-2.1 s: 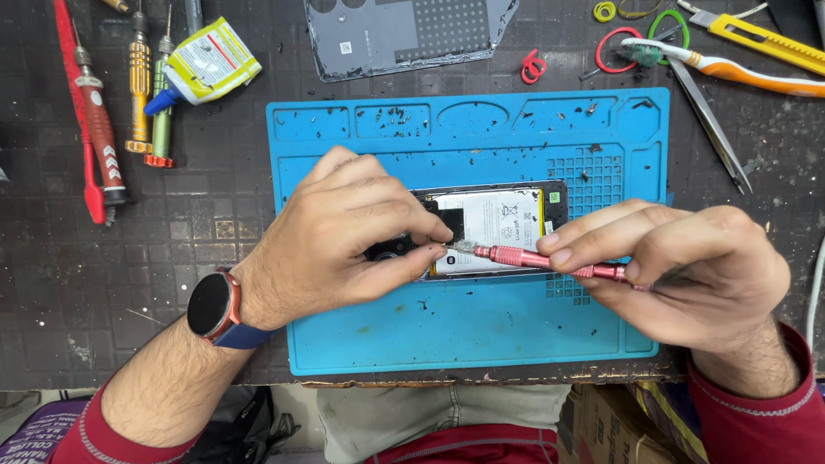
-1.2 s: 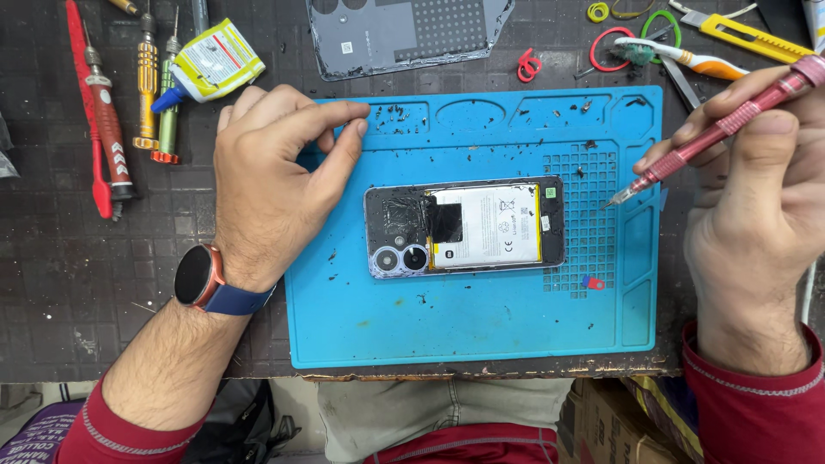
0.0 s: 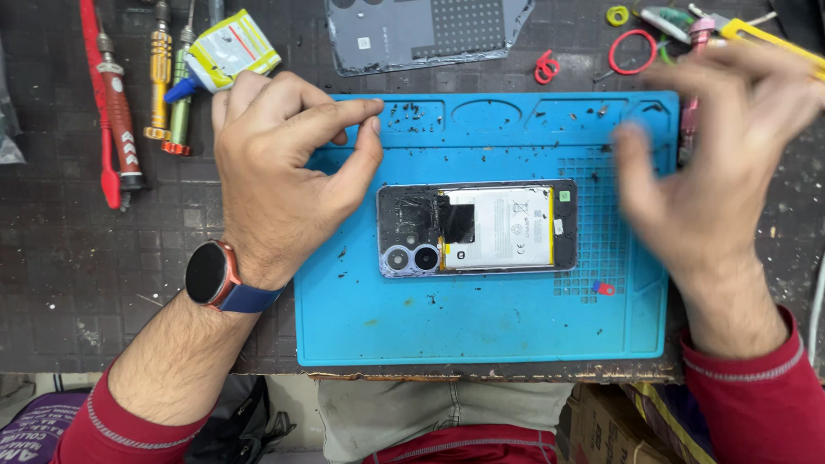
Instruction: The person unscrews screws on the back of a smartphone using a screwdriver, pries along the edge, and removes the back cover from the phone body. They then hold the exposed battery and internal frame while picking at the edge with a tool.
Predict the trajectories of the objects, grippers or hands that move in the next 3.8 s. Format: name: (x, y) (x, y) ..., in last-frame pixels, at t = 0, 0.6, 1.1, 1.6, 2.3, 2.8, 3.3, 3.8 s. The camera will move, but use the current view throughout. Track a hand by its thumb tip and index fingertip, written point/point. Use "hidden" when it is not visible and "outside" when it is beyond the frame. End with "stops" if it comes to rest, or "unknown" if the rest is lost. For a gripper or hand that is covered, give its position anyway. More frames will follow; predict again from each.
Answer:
smartphone with exposed battery: (477, 228) (476, 233) (481, 238) (476, 236) (454, 152) (373, 164) (423, 204) (641, 164)
left hand: (368, 124)/(373, 113) (371, 136)/(378, 131) (330, 101)/(307, 70) (227, 86)/(116, 33) (459, 213)/(446, 94) (383, 200)/(434, 98) (388, 169)/(511, 127) (421, 189)/(503, 164)
right hand: (640, 156)/(651, 112) (511, 291)/(513, 183) (515, 293)/(511, 189) (510, 291)/(521, 187) (520, 253)/(446, 136) (498, 257)/(453, 152) (473, 221)/(468, 223) (595, 228)/(649, 133)

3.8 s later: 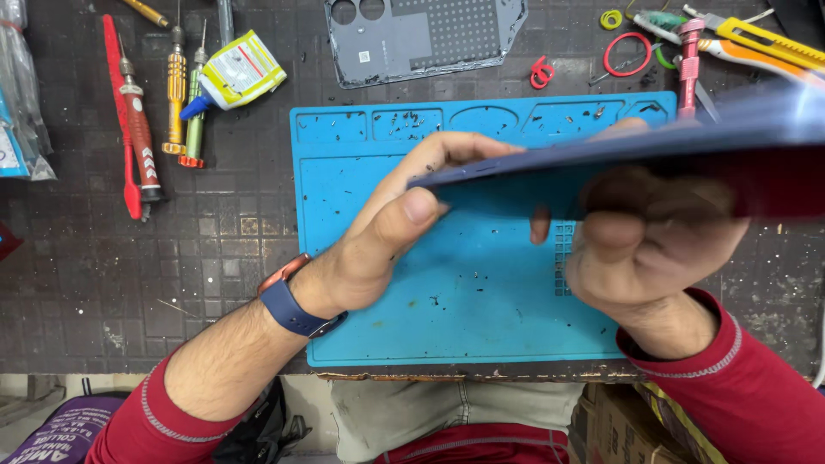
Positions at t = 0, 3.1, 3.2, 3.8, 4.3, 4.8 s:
smartphone with exposed battery: (619, 168) (396, 184) (396, 184) (364, 159) stops
yellow utility knife: (766, 43) (726, 49) (708, 67) (542, 231) (539, 257) (540, 262)
left hand: (416, 196)/(500, 169) (429, 203)/(394, 168) (429, 201)/(394, 167) (412, 179)/(368, 155) (414, 191)/(367, 165) (424, 196)/(366, 166)
right hand: (587, 229)/(637, 136) (742, 34)/(730, 40) (755, 43)/(743, 46) (508, 241)/(510, 224) (502, 257)/(519, 244) (500, 258)/(516, 244)

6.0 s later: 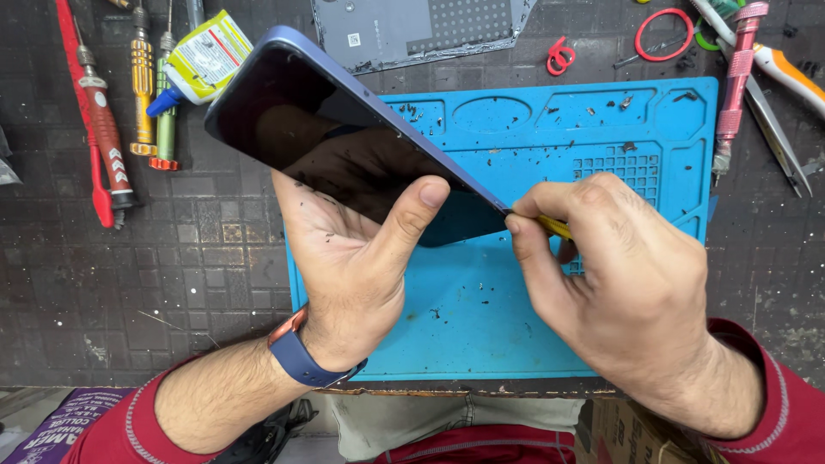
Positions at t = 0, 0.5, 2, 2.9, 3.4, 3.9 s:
smartphone with exposed battery: (361, 144) (359, 135) (367, 140) (355, 178) (362, 174) (357, 169)
yellow utility knife: (554, 227) (553, 214) (618, 172) (597, 112) (581, 86) (655, 55)
SIM card tray: hidden (505, 197) (528, 156) (528, 74) (492, 47) (492, 47)
left hand: (433, 186)/(349, 132) (422, 176)/(334, 108) (418, 162)/(365, 107) (365, 197)/(362, 152) (373, 183)/(367, 144) (375, 186)/(363, 153)
right hand: (515, 218)/(533, 209) (527, 202)/(543, 196) (558, 156)/(550, 146) (572, 100)/(582, 90) (556, 80)/(562, 69) (653, 106)/(648, 85)

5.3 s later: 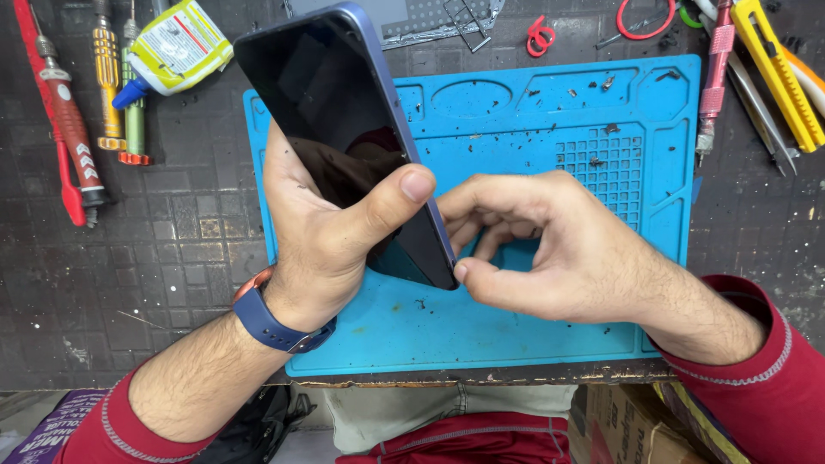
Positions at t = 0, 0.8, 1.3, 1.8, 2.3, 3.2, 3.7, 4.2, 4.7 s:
smartphone with exposed battery: (355, 148) (356, 149) (376, 158) (424, 176) (433, 180) (448, 191) (456, 193) (458, 204) (462, 212)
left hand: (419, 175)/(363, 108) (426, 182)/(358, 86) (452, 200)/(377, 84) (465, 223)/(417, 104) (475, 233)/(425, 120) (484, 259)/(444, 123) (494, 270)/(458, 142) (489, 276)/(475, 139) (486, 292)/(476, 150)
right hand: (466, 272)/(433, 233) (465, 270)/(442, 237) (470, 274)/(469, 257) (485, 252)/(462, 156) (498, 241)/(478, 97) (503, 218)/(513, 100) (534, 174)/(534, 118) (562, 160)/(551, 142) (568, 172)/(558, 160)

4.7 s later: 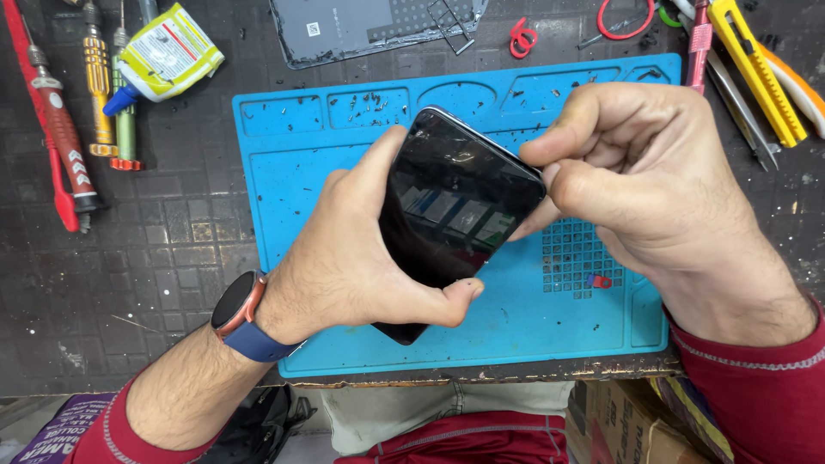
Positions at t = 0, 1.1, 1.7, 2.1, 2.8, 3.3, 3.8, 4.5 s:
smartphone with exposed battery: (451, 213) (524, 87) (348, 166) (340, 151) (321, 154) (320, 149) (363, 179) (350, 149)
left hand: (476, 291)/(464, 151) (374, 174)/(349, 76) (331, 141)/(303, 65) (326, 124)/(298, 62) (350, 152)/(274, 56) (375, 160)/(243, 53) (369, 160)/(325, 86) (365, 131)/(309, 63)
right hand: (556, 172)/(545, 160) (568, 185)/(629, 101) (483, 252)/(474, 197) (488, 231)/(445, 203) (478, 253)/(446, 210) (483, 253)/(452, 207) (501, 242)/(460, 206) (496, 237)/(467, 201)

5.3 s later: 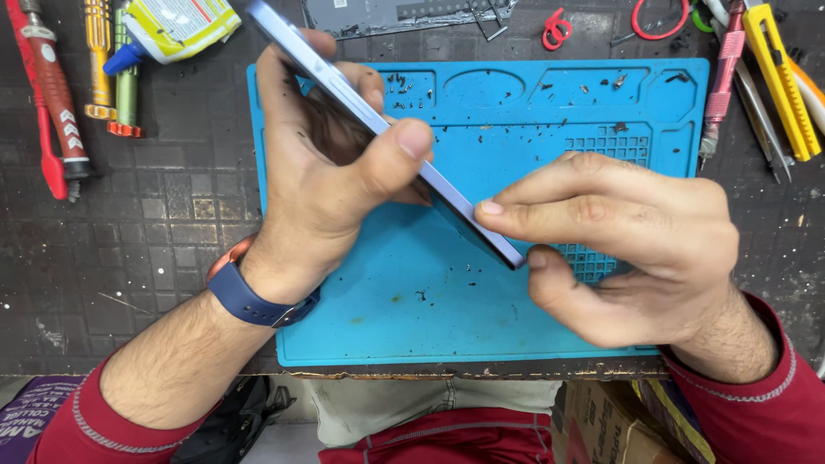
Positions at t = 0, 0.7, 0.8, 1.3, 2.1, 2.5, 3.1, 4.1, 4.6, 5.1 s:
smartphone with exposed battery: (384, 142) (375, 129) (374, 133) (357, 163) (403, 118) (429, 110) (464, 125) (470, 136) (483, 146) (490, 155)
left hand: (417, 138)/(336, 52) (429, 142)/(313, 38) (420, 161)/(298, 43) (438, 210)/outside (491, 248)/(320, 45) (473, 217)/(328, 15) (482, 245)/(374, 28) (479, 256)/(394, 48) (476, 264)/(413, 51) (478, 272)/(428, 60)
right hand: (541, 236)/(499, 205) (523, 253)/(488, 196) (522, 259)/(490, 203) (508, 267)/(482, 231) (485, 240)/(492, 200) (466, 240)/(475, 188) (502, 213)/(485, 200) (509, 210)/(508, 132) (539, 190)/(532, 142) (549, 183)/(538, 151)

